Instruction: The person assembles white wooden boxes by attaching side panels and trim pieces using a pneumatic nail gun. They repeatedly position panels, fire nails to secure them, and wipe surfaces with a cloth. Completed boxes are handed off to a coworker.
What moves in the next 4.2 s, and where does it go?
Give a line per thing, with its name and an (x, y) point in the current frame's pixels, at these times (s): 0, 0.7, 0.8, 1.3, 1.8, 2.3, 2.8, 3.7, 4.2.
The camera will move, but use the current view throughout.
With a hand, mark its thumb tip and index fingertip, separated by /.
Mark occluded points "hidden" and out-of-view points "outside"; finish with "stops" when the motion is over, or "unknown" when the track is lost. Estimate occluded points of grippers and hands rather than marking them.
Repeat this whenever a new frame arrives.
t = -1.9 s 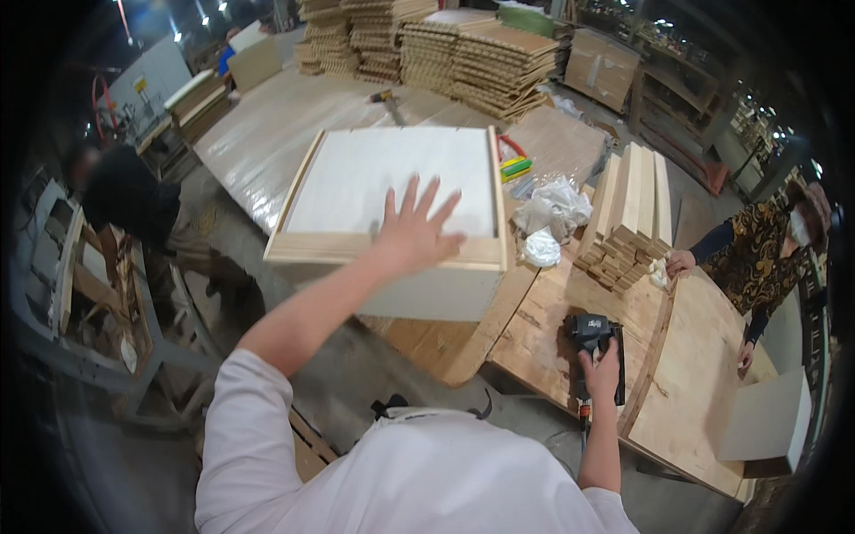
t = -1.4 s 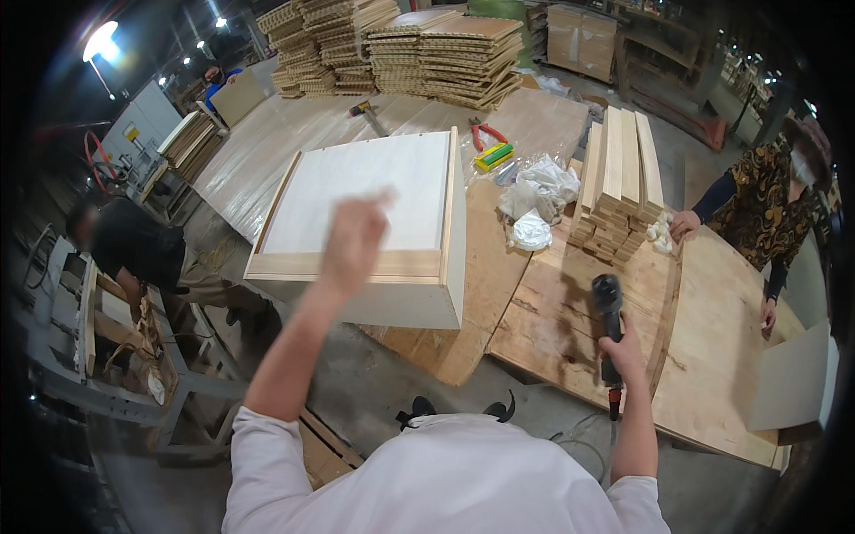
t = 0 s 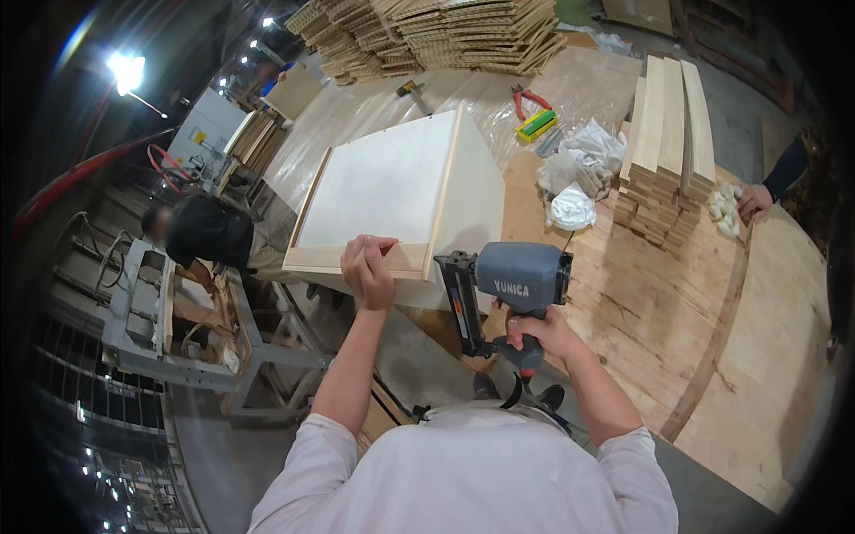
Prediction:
gray pneumatic nail gun: (514, 296) (531, 322) (531, 322) (534, 307) (499, 311) (473, 320) (477, 314) (446, 345) (469, 396)
white wooden box with trim strip: (398, 207) (401, 217) (402, 217) (412, 220) (416, 224) (416, 224) (413, 228) (409, 226) (389, 242)
left hand: (372, 239)/(393, 248) (460, 249)/(472, 224) (461, 249)/(472, 224) (472, 227)/(478, 198) (409, 258)/(414, 235) (368, 281)/(368, 257) (378, 284)/(376, 265) (380, 288)/(373, 265) (385, 287)/(364, 269)
right hand: (511, 324)/(514, 332) (507, 339)/(505, 343) (504, 337)/(502, 343) (517, 318)/(509, 326) (480, 323)/(478, 322) (453, 339)/(453, 342) (456, 334)/(456, 336) (422, 365)/(425, 367) (433, 398)/(440, 384)

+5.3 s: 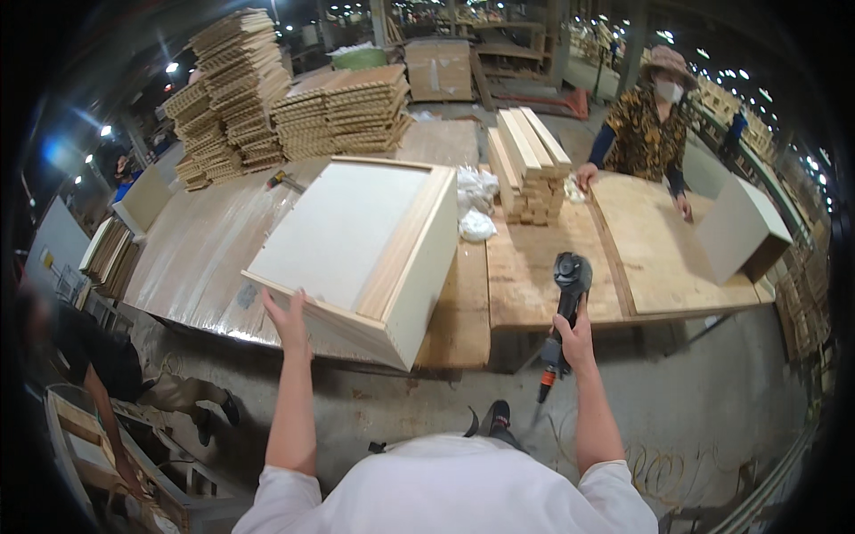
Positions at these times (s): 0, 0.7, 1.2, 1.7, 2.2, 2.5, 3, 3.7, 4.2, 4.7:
gray pneumatic nail gun: (568, 300) (551, 272) (561, 277) stops
white wooden box with trim strip: (361, 254) (363, 243) (338, 273) (554, 196) (694, 241) (699, 240) (689, 218) stops
left hand: (303, 288)/(268, 280) (323, 313)/(281, 302) (288, 393)/(291, 382) (400, 300)/(369, 254) (643, 231)/(633, 203) (675, 207)/(666, 191) (568, 267)/(568, 270) (415, 381)/(417, 384) (461, 373)/(459, 376) (468, 360)/(464, 362)
right hand: (561, 318)/(579, 288) (538, 279)/(540, 258) (479, 250)/(441, 255) (613, 299)/(588, 277) (714, 326)/(707, 311) (710, 319)/(700, 314) (717, 276)/(724, 262) (548, 294)/(552, 280) (542, 296)/(549, 269) (542, 298)/(546, 270)

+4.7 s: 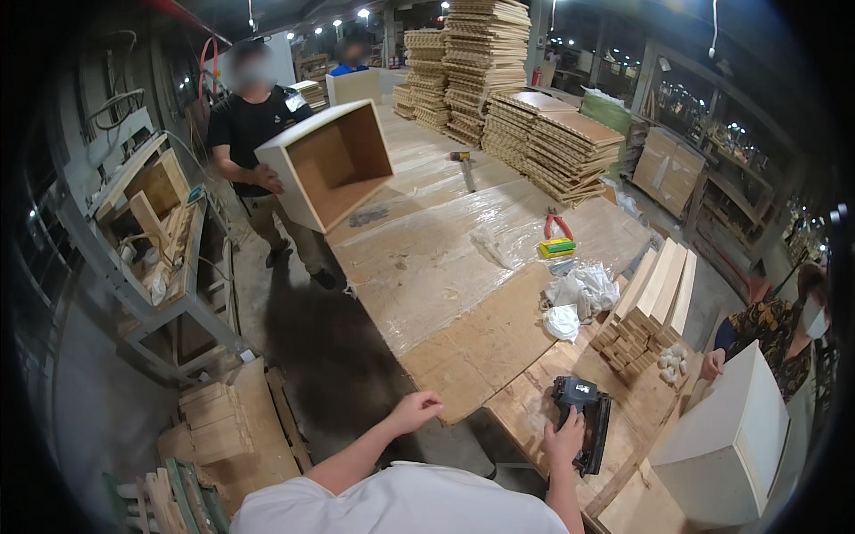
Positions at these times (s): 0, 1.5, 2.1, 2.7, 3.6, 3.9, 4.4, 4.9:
gray pneumatic nail gun: (583, 414) (582, 416) (624, 387) (576, 315) (495, 284) (509, 303) (613, 433) (610, 430)
white dovetailed wooden box: (327, 163) (417, 233) (444, 265) (454, 268) (444, 265) stops
left hand: (439, 406)/(436, 405) (475, 300)/(470, 296) (402, 360)/(398, 358) (364, 336)/(362, 332) (368, 338)/(363, 333) (369, 356)/(361, 353) (531, 454)/(544, 434) (537, 419)/(553, 395)
right hand: (549, 425)/(576, 407) (555, 424)/(585, 408) (613, 408)/(623, 387) (568, 317)/(579, 311) (484, 294)/(505, 288) (501, 319)/(521, 307) (612, 445)/(616, 436) (619, 431)/(613, 429)

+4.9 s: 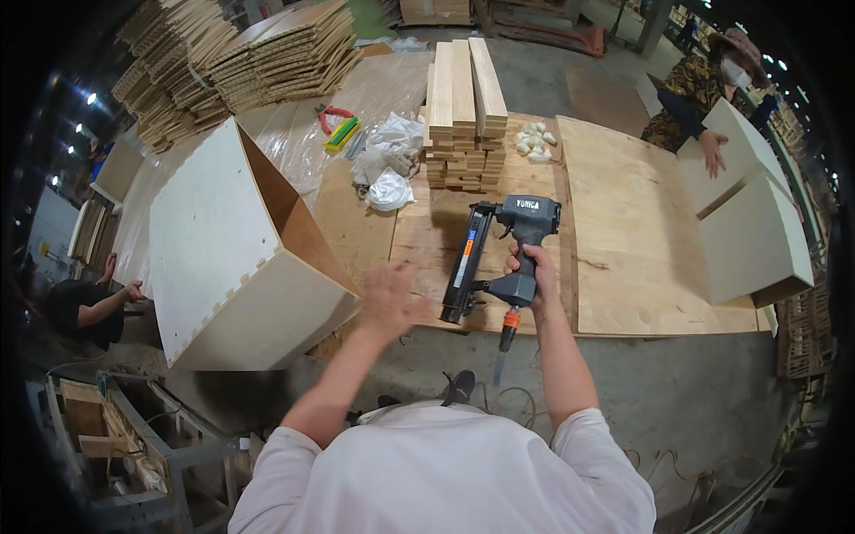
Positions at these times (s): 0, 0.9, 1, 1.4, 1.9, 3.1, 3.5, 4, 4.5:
gray pneumatic nail gun: (514, 251) (503, 257) (504, 254) (467, 237) (240, 231) (139, 320) (124, 331) (118, 344) (259, 366)
white dovetailed wooden box: (247, 260) (247, 260) (247, 260) (247, 260) (242, 240) (260, 235) (267, 227) stops
left hand: (429, 302)/(420, 272) (481, 341)/(482, 314) (477, 336)/(477, 309) (469, 330)/(467, 295) (217, 356)/(202, 351) (229, 350)/(222, 347) (239, 357)/(229, 351) (243, 370)/(231, 362) (157, 270)/(164, 264)
right hand: (524, 246)/(516, 248) (521, 264)/(509, 265) (520, 259)/(510, 262) (486, 247)/(480, 249) (222, 241)/(251, 200) (123, 325)/(146, 303) (110, 340)/(129, 314) (108, 355)/(125, 332) (266, 398)/(256, 350)

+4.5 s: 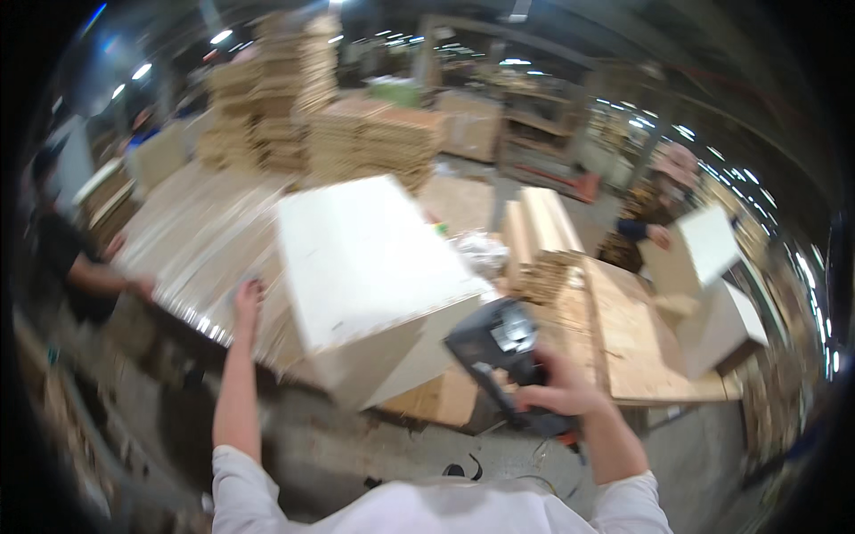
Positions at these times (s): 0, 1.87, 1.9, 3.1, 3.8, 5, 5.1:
gray pneumatic nail gun: (512, 367) (595, 302) (597, 303) (567, 333) (533, 339) (613, 342) (595, 351)
white dovetailed wooden box: (377, 283) (431, 310) (430, 309) (424, 310) (428, 306) (441, 301) (449, 303)
left hand: (247, 278)/(251, 277) (393, 388)/(362, 370) (400, 392)/(372, 374) (406, 401)/(389, 388) (390, 421)/(378, 409) (437, 416)/(426, 408) (444, 401)/(429, 387)
right hand: (515, 392)/(504, 358) (622, 293)/(602, 281) (623, 295)/(604, 284) (594, 343)/(575, 327) (562, 358)/(536, 330) (616, 340)/(615, 326) (593, 347)/(593, 334)

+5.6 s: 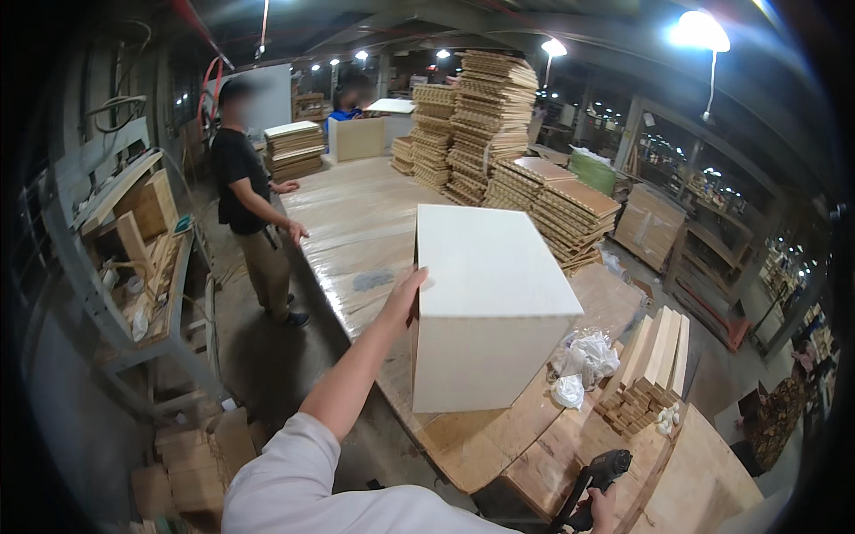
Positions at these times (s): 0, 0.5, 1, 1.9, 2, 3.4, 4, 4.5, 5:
gray pneumatic nail gun: (594, 491) (591, 494) (630, 451) (605, 338) (594, 335) (553, 340) (485, 343) (521, 353) (480, 340)
white dovetailed wooden box: (488, 304) (494, 303) (471, 327) (463, 323) (462, 322) (454, 319) (442, 322) (453, 319) (440, 317)
left hand: (425, 276)/(436, 278) (452, 393)/(451, 385) (422, 301)/(431, 302) (423, 298)/(432, 297) (422, 298)/(431, 297) (427, 299)/(435, 296) (431, 298)/(439, 295) (423, 281)/(439, 288) (424, 281)/(442, 285)
right hand: (591, 487)/(600, 480) (585, 490)/(594, 477) (633, 457)/(637, 443) (611, 336)/(610, 327) (603, 336)/(602, 325) (565, 354)/(561, 333) (499, 366)/(492, 353) (532, 384)/(525, 364) (489, 366)/(487, 352)

